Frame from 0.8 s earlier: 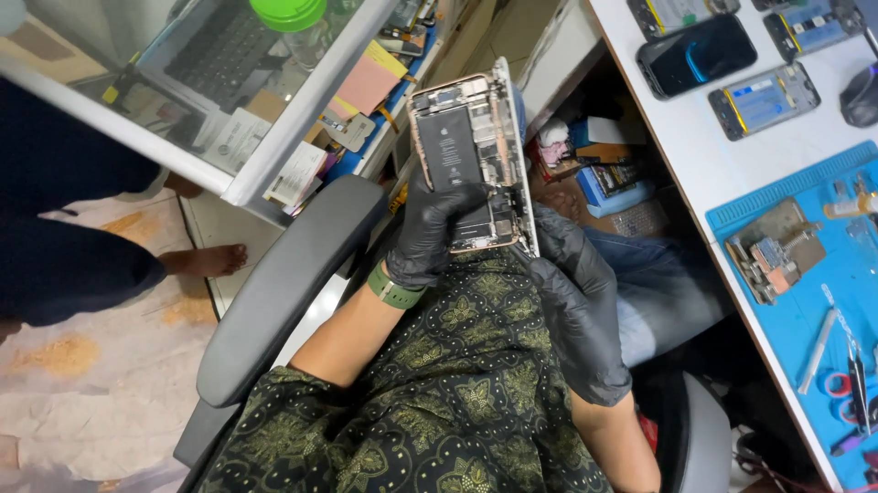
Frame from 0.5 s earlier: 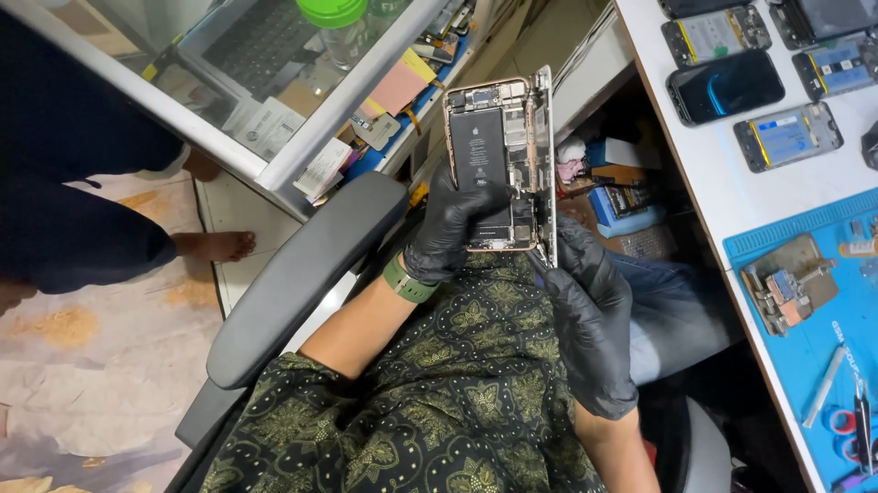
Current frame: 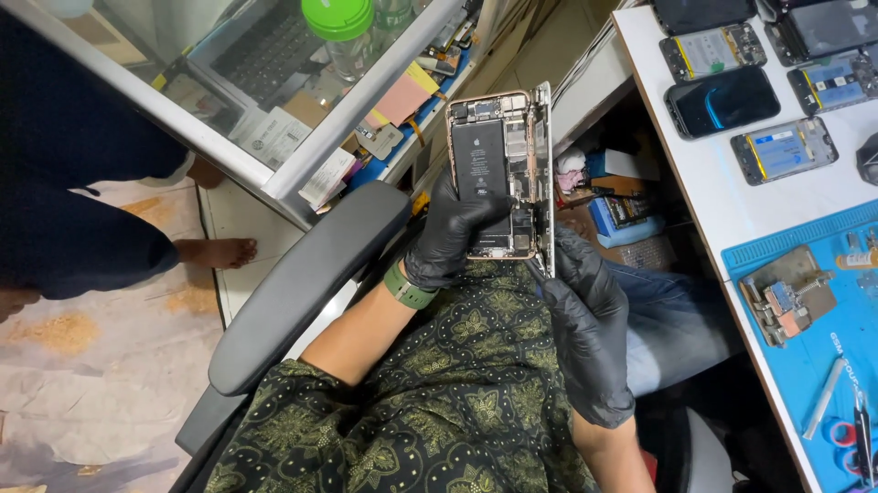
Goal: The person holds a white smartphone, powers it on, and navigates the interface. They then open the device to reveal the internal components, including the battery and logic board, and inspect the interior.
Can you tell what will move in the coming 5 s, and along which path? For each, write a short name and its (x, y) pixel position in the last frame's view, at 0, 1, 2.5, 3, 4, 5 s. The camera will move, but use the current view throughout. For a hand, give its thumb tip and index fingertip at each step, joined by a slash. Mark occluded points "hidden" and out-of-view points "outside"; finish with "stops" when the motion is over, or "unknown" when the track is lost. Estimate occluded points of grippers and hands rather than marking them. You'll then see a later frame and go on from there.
opened white smartphone: (501, 178) (497, 176) (518, 189) (501, 195) (492, 199) (555, 234)
left hand: (508, 209)/(485, 166) (491, 209)/(475, 149) (490, 191)/(488, 160) (510, 183)/(499, 150) (486, 170)/(490, 159) (478, 234)/(501, 213)
right hand: (541, 272)/(561, 226) (543, 286)/(563, 228) (559, 300)/(559, 269) (554, 306)/(559, 260) (547, 306)/(559, 260) (609, 364)/(599, 334)

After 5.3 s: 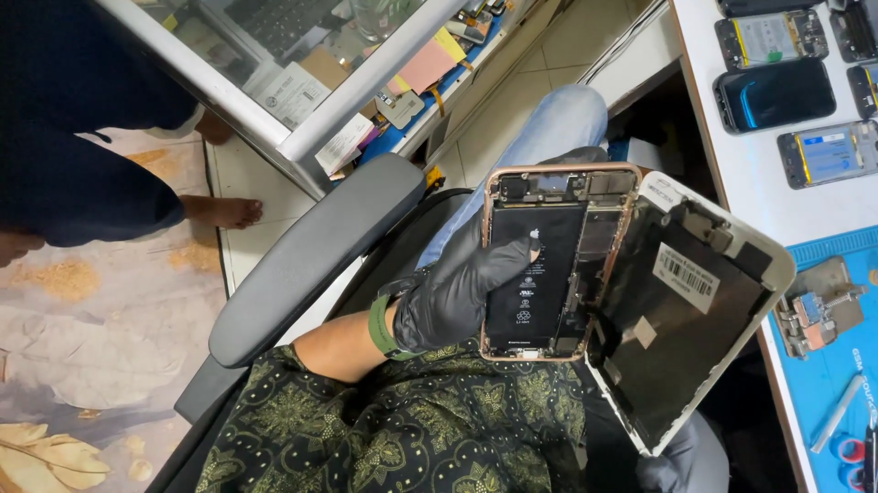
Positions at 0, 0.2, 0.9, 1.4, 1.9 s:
opened white smartphone: (610, 278) (613, 276) (561, 205) (557, 197) (557, 190)
left hand: (493, 259)/(544, 239) (490, 258)/(538, 243) (466, 150)/(536, 142) (451, 126)/(525, 139) (452, 116)/(533, 125)
right hand: (654, 439)/(654, 399) (648, 420)/(650, 371) (626, 324)/(621, 262) (605, 314)/(622, 261) (588, 312)/(613, 253)

